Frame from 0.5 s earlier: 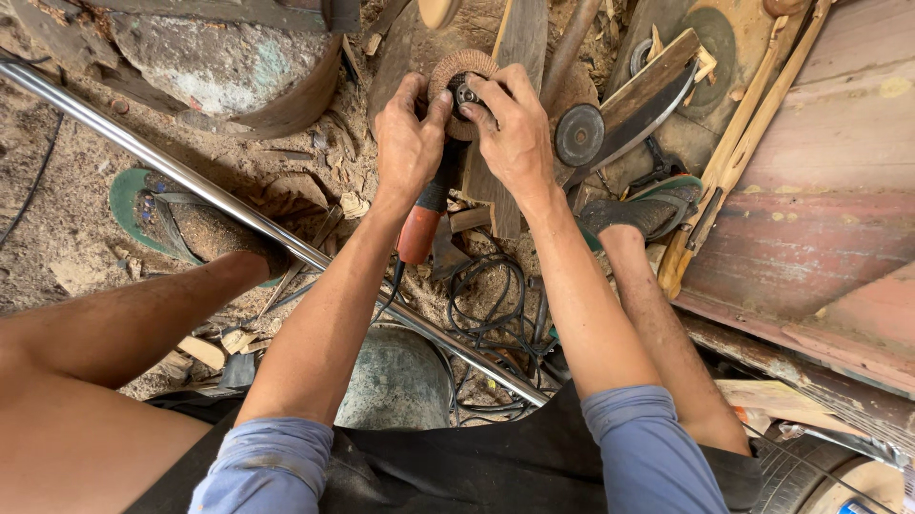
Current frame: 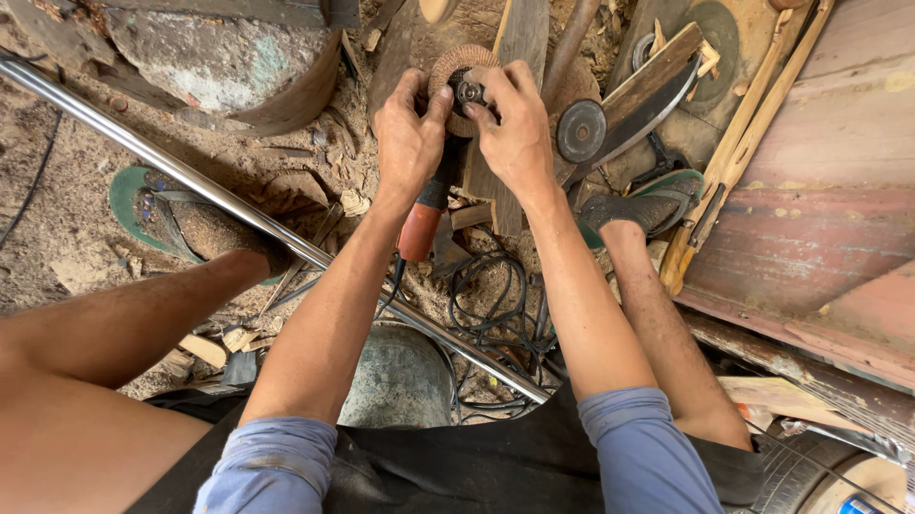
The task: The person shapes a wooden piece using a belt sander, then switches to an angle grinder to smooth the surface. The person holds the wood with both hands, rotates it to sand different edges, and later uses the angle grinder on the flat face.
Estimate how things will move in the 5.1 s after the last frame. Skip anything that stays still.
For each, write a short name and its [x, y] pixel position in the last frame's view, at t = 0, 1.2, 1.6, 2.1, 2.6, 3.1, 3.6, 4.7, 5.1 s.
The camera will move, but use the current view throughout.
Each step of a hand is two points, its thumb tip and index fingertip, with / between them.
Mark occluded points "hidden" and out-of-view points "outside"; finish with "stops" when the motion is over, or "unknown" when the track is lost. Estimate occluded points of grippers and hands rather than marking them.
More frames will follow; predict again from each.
orange and black angle grinder with sanding disc: [435, 177] [438, 177] [433, 178] [440, 144] [468, 326] [491, 389] [500, 392] [686, 321] [652, 281]
flat wooden plank: [508, 109] [508, 109] [508, 109] [508, 109] [508, 109] [508, 109] [508, 109] [508, 109] [492, 135]
left hand: [445, 90]/[434, 97] [446, 92]/[437, 97] [442, 93]/[436, 96] [392, 133]/[410, 149] [451, 257]/[477, 228] [487, 326]/[506, 296] [511, 310]/[548, 313] [508, 222]/[487, 214] [491, 170]/[478, 139]
right hand: [464, 109]/[469, 74] [501, 103]/[484, 93] [499, 117]/[490, 120] [394, 232]/[407, 207] [508, 370]/[516, 282] [564, 379]/[561, 269] [589, 391]/[542, 291] [707, 347]/[659, 288] [666, 279]/[633, 258]

